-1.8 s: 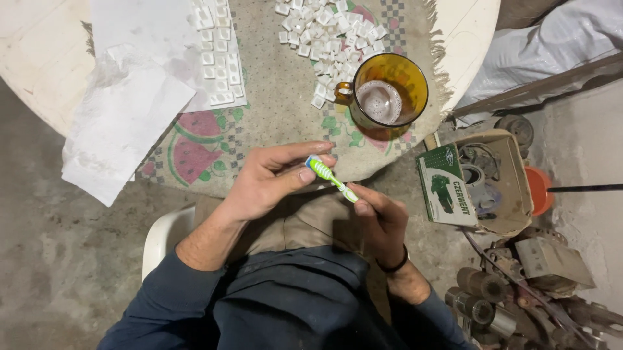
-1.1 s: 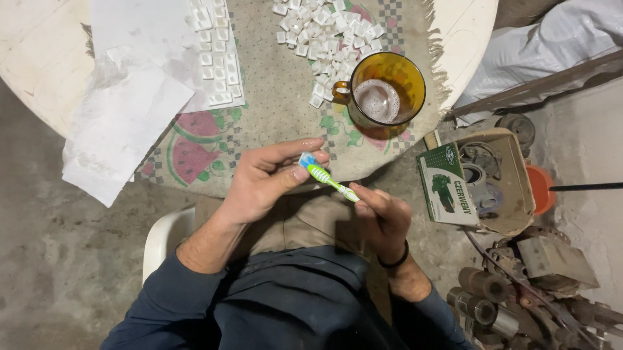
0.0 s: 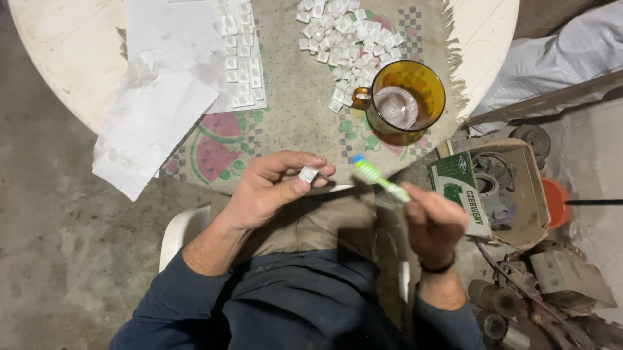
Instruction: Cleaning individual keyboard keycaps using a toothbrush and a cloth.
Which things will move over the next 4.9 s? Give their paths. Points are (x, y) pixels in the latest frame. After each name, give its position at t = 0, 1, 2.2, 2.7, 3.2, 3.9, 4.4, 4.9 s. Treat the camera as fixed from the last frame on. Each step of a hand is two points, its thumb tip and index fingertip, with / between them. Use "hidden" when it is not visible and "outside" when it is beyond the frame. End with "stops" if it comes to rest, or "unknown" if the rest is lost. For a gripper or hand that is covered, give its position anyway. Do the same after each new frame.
green and white toothbrush: (397, 192) (436, 110) stops
white paper towel: (151, 126) (151, 126) (276, 219) (325, 240) (307, 224) (299, 221) (300, 226) (302, 219)
white keycap: (308, 174) (150, 189) (296, 180) (346, 175) (338, 189) hidden hidden hidden
left hand: (305, 183)/(319, 161) (153, 198)/(153, 175) (279, 203)/(295, 159) (288, 208)/(309, 187) (271, 225)/(284, 196) (291, 210)/(297, 205) (295, 211)/(302, 198) (292, 207)/(299, 192)
right hand: (409, 199)/(408, 183) (189, 70)/(197, 35) (301, 182)/(310, 170) (356, 182)/(353, 164) (350, 198)/(352, 183) (308, 206)/(317, 198) (318, 209)/(324, 197) (320, 201)/(324, 190)

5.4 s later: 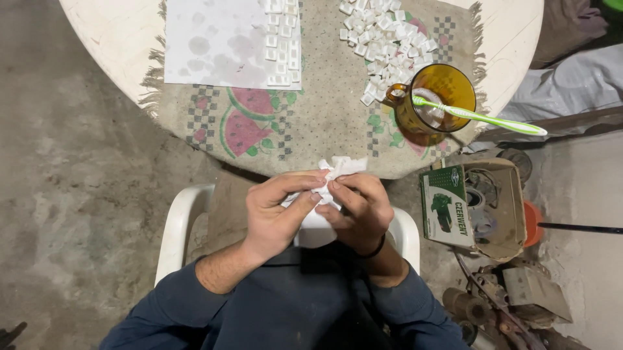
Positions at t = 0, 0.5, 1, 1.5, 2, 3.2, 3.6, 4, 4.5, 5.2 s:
white paper towel: (319, 214) (322, 210) (321, 209) (322, 204) (324, 213) (330, 214) (326, 213) (327, 204) (335, 200) (332, 216)
left hand: (315, 194)/(319, 183) (319, 195)/(316, 188) (317, 193)/(311, 182) (313, 189)/(312, 176) (319, 196)/(323, 179) (325, 197)/(327, 187) (313, 193)/(321, 177) (308, 199)/(313, 170) (332, 185)/(333, 174) (325, 200)/(324, 177)
right hand: (316, 211)/(336, 186) (336, 201)/(346, 181) (336, 198)/(344, 185) (347, 190)/(348, 181) (335, 199)/(342, 184) (339, 191)/(345, 185) (341, 196)/(346, 180) (359, 184)/(357, 174) (341, 194)/(350, 187) (349, 195)/(351, 183)

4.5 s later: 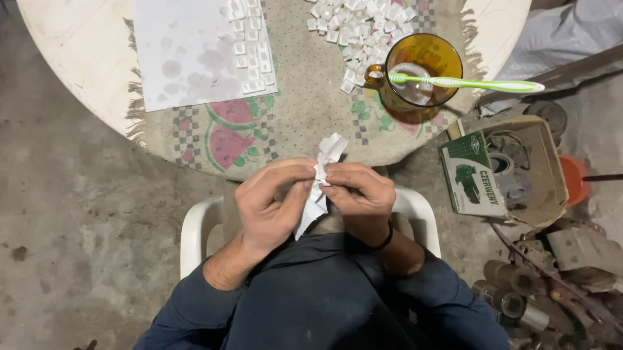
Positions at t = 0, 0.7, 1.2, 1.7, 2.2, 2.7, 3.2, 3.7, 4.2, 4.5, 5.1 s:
white paper towel: (316, 192) (317, 208) (315, 212) (330, 202) (334, 179) (325, 176) (323, 172) stops
white keycap: hidden hidden hidden (239, 142) (200, 58) (209, 57) (217, 56) (222, 59) (223, 63) (224, 62) hidden
left hand: (308, 177)/(305, 167) (307, 193)/(302, 170) (305, 197)/(304, 178) (248, 163)/(251, 145) (221, 84)/(212, 76) (233, 91)/(233, 83) (219, 91)/(221, 81) (225, 96)/(222, 89) (225, 94)/(218, 88) (227, 94)/(219, 91) (241, 106)/(231, 87)
right hand: (325, 183)/(332, 175) (333, 183)/(332, 171) (323, 193)/(323, 182) (345, 177)/(344, 170) (354, 152)/(351, 139) (336, 158)/(341, 144) (334, 152)/(338, 142) (333, 152)/(337, 141) stops

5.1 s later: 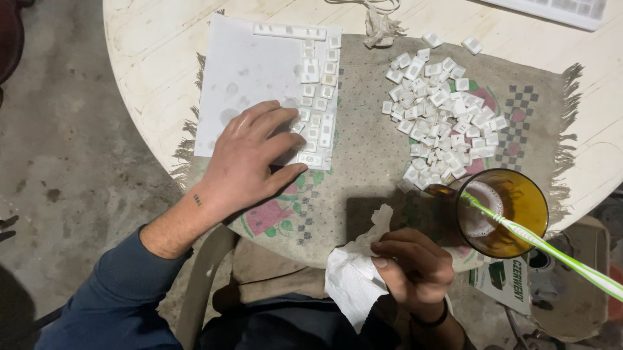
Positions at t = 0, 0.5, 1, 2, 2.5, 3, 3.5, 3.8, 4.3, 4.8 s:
green and white toothbrush: (542, 243) (542, 243) (542, 243) (542, 243) (542, 243) (542, 243) (542, 243) (542, 243) (531, 233) (532, 222)
white paper towel: (356, 271) (355, 272) (355, 273) (356, 274) (360, 269) (208, 184) (240, 170) (291, 133) (219, 161) (219, 161)
left hand: (300, 168)/(296, 145) (302, 165)/(299, 142) (292, 143)/(288, 125) (300, 131)/(288, 121) (368, 260)/(391, 229) (190, 182)/(207, 149) (220, 178)/(252, 144) (291, 158)/(308, 121) (400, 185)/(411, 177) (408, 188)/(406, 178)
right hand: (378, 255)/(383, 243) (379, 255)/(381, 243) (379, 256)/(382, 244) (378, 258)/(381, 247) (384, 255)/(389, 244) (380, 251)/(384, 242) (384, 252)/(390, 246) (490, 344)/(504, 330) (558, 274)/(562, 235) (578, 270)/(558, 242)

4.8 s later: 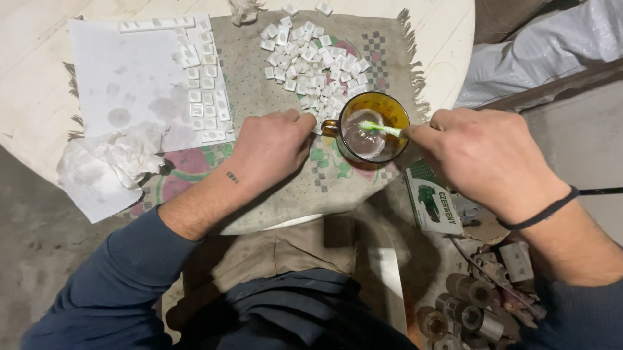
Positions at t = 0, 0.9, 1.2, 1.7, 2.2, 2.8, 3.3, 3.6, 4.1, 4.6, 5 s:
green and white toothbrush: (402, 133) (360, 192) (361, 196) (362, 198) (370, 203) (359, 199) (365, 198) (368, 204) (371, 202) (362, 201) (360, 187)
white keycap: (317, 128) (320, 164) (323, 169) (327, 173) (333, 169) (317, 170) (325, 175) (328, 176) (324, 178) (319, 178) (325, 161)
left hand: (305, 142)/(299, 133) (317, 171)/(323, 150) (321, 176)/(326, 156) (324, 180)/(332, 160) (328, 178)/(332, 148) (314, 176)/(316, 151) (325, 183)/(326, 148) (323, 186)/(329, 153) (323, 190)/(325, 157) (321, 190)/(327, 166) (325, 170)/(325, 152)
right hand: (432, 148)/(415, 135) (371, 206)/(369, 191) (374, 211)/(370, 196) (373, 207)/(372, 195) (379, 210)/(377, 200) (372, 209)/(367, 197) (372, 209)/(372, 197) (377, 210)/(376, 204) (378, 207)/(377, 203) (372, 213)/(370, 204) (373, 207)/(367, 191)

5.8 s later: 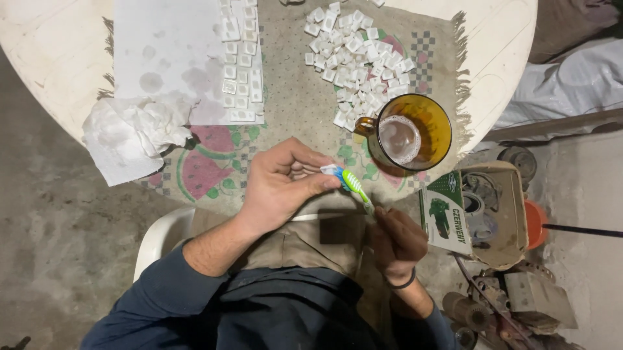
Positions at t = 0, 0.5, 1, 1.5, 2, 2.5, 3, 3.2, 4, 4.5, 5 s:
green and white toothbrush: (369, 207) (367, 202) (367, 199) (373, 211) (387, 212) (388, 221) (387, 214) (385, 216) (372, 205) stops
white keycap: (329, 170) (334, 167) (337, 173) (334, 175) hidden hidden hidden (344, 173) (349, 174) (348, 174) (337, 176)
left hand: (331, 181)/(325, 165) (338, 177)/(341, 158) (342, 188)/(349, 145) (337, 189)/(346, 142) (338, 210)/(362, 133) (345, 223)/(379, 155) (334, 200)/(365, 179) (342, 179)/(352, 162) (349, 181)/(353, 175) (348, 181)/(349, 178) (335, 186)/(341, 178)
right hand: (383, 222)/(380, 209) (378, 217)/(376, 200) (375, 211)/(375, 201) (377, 222)/(377, 213) (391, 214)/(397, 215) (393, 221)/(395, 222) (392, 220)/(393, 217) (392, 226)/(398, 217) (372, 218)/(380, 205) (380, 216)/(382, 206) (381, 221)/(382, 210)

